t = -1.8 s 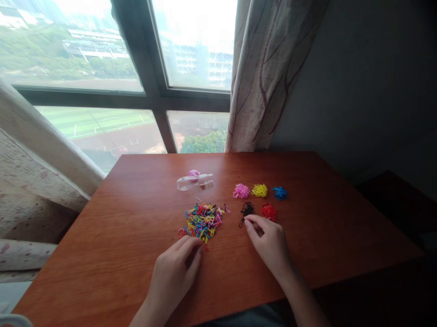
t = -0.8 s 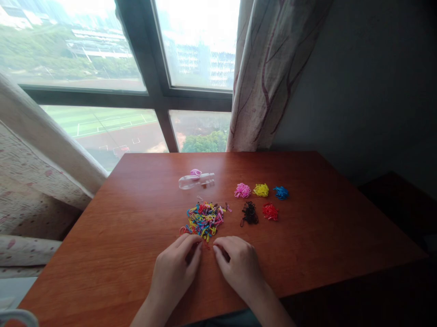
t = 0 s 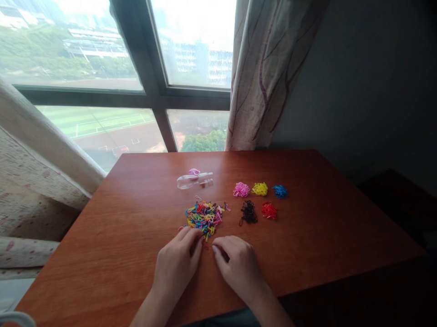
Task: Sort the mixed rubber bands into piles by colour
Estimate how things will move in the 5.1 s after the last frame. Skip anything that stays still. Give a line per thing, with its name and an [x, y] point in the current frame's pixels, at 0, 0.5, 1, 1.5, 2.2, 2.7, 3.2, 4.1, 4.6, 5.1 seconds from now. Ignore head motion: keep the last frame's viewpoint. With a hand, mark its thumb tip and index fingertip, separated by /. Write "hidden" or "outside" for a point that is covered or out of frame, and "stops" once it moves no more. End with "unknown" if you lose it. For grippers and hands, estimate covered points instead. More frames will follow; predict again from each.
pink rubber band: [204, 235] [230, 221] [236, 192] hidden hidden hidden hidden hidden hidden hidden
red rubber band: [206, 247] [206, 247] [206, 247] [206, 247] [206, 247] [207, 245] [227, 243] [273, 207] hidden hidden
left hand: [199, 239]/[202, 238] [222, 222]/[225, 223] [244, 209]/[246, 215] [214, 226]/[217, 225] [200, 244]/[202, 248] [201, 245]/[203, 249] [201, 245]/[203, 249] [202, 247]/[204, 249] [201, 247]/[205, 249] [192, 242]/[194, 242]
right hand: [218, 248]/[213, 251] [221, 249]/[218, 256] [220, 250]/[216, 253] [218, 248]/[214, 252] [211, 249]/[209, 252] [212, 248]/[210, 254] [230, 244]/[226, 250] [277, 207]/[275, 210] [254, 225]/[249, 227] [238, 236]/[233, 239]

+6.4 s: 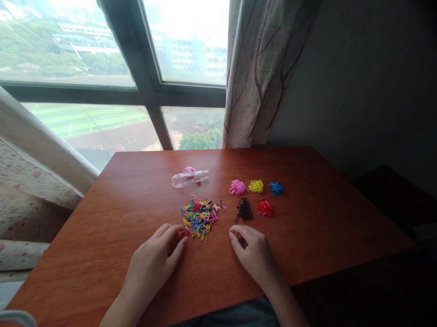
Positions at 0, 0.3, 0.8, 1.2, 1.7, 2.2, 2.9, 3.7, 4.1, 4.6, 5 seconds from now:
blue rubber band: hidden hidden [183, 228] [183, 229] [189, 232] [204, 240] [220, 242] [220, 241] [220, 231] hidden hidden
left hand: [184, 238]/[185, 234] [177, 229]/[179, 227] [179, 230]/[181, 233] [177, 231]/[178, 233] [183, 234]/[184, 237] [196, 241]/[200, 244] [211, 243]/[215, 247] [211, 243]/[214, 247] [213, 231]/[214, 236] [275, 186]/[272, 184] [268, 184]/[269, 181]
right hand: [234, 234]/[229, 236] [234, 233]/[229, 236] [234, 234]/[229, 235] [234, 234]/[229, 236] [234, 233]/[229, 235] [233, 235]/[228, 237] [227, 245]/[222, 243] [227, 244]/[223, 240] [228, 241]/[223, 239] [230, 242]/[227, 246] [229, 241]/[225, 244]

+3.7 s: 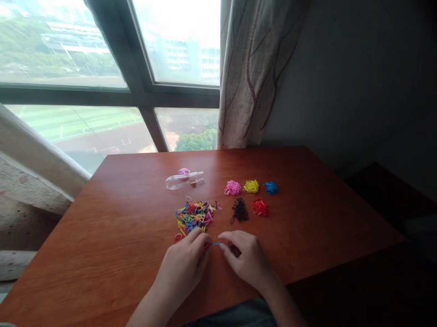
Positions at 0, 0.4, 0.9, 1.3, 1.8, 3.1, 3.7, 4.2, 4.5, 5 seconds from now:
blue rubber band: [216, 243] [216, 233] hidden hidden hidden hidden hidden hidden hidden hidden
left hand: [206, 245]/[210, 249] [208, 233]/[210, 238] [269, 186]/[267, 184] [263, 184]/[264, 181] [182, 233]/[185, 229] [179, 244]/[183, 242] [175, 248]/[181, 247] [173, 249]/[177, 250] [171, 246]/[174, 246] [172, 246]/[173, 246]

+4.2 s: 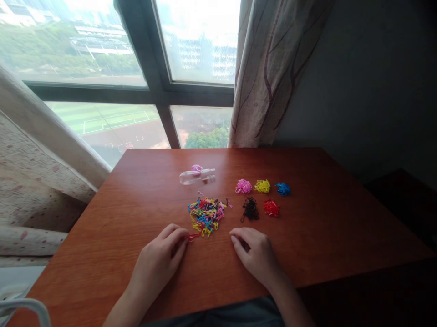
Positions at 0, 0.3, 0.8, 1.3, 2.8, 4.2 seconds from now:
left hand: [185, 240]/[188, 241] [184, 237]/[186, 237] [185, 237]/[185, 237] [188, 240]/[189, 244] [214, 245]/[218, 246] [182, 237]/[185, 238]
right hand: [236, 238]/[230, 238] [236, 239]/[230, 239] [235, 238]/[230, 238] [236, 238]/[230, 238] [246, 232]/[241, 232] [244, 235]/[239, 233]

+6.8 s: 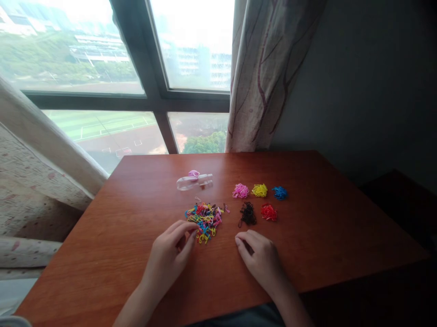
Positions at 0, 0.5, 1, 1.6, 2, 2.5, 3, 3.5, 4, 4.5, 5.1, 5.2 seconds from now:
black rubber band: hidden hidden hidden hidden hidden hidden hidden [230, 229] [247, 239] [252, 216] stops
left hand: [196, 234]/[200, 233] [194, 244]/[198, 241] [195, 243]/[199, 241] [195, 244]/[198, 242] [201, 241]/[202, 240] stops
right hand: [240, 239]/[237, 245] [224, 238]/[220, 242] [222, 236]/[216, 235] [219, 240]/[214, 242] [225, 236]/[219, 237] [216, 233]/[214, 230] [217, 234]/[213, 236] [234, 230]/[230, 232] [253, 240]/[249, 242] [257, 218]/[255, 219] stops

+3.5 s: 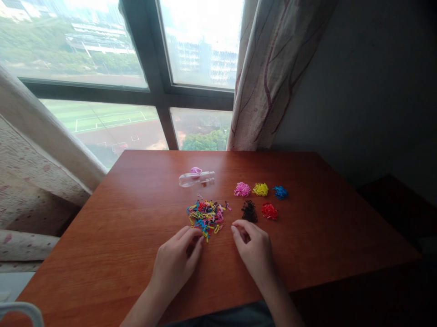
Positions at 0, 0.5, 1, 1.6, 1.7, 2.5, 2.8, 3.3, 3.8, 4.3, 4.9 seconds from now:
black rubber band: [232, 226] [247, 236] [254, 214] [252, 213] [252, 213] hidden hidden hidden hidden hidden hidden
blue rubber band: hidden hidden hidden hidden hidden hidden hidden [200, 226] [198, 230] [240, 213] hidden
left hand: [201, 240]/[203, 239] [201, 238]/[203, 238] [201, 239]/[203, 238] [200, 239]/[203, 238] [201, 239]/[203, 238] [198, 238]/[201, 235] [204, 233]/[207, 225] [200, 234]/[203, 232] [195, 235]/[198, 233] [235, 216]/[236, 217] [287, 188]/[284, 181]
right hand: [236, 228]/[232, 229] [254, 238]/[250, 240] [258, 216]/[256, 217] [257, 214]/[255, 216] [257, 215]/[255, 216] [237, 235]/[232, 237] [237, 234]/[232, 237] [237, 235]/[232, 237] [237, 236]/[232, 238] [238, 236]/[233, 240] [243, 243]/[236, 245]

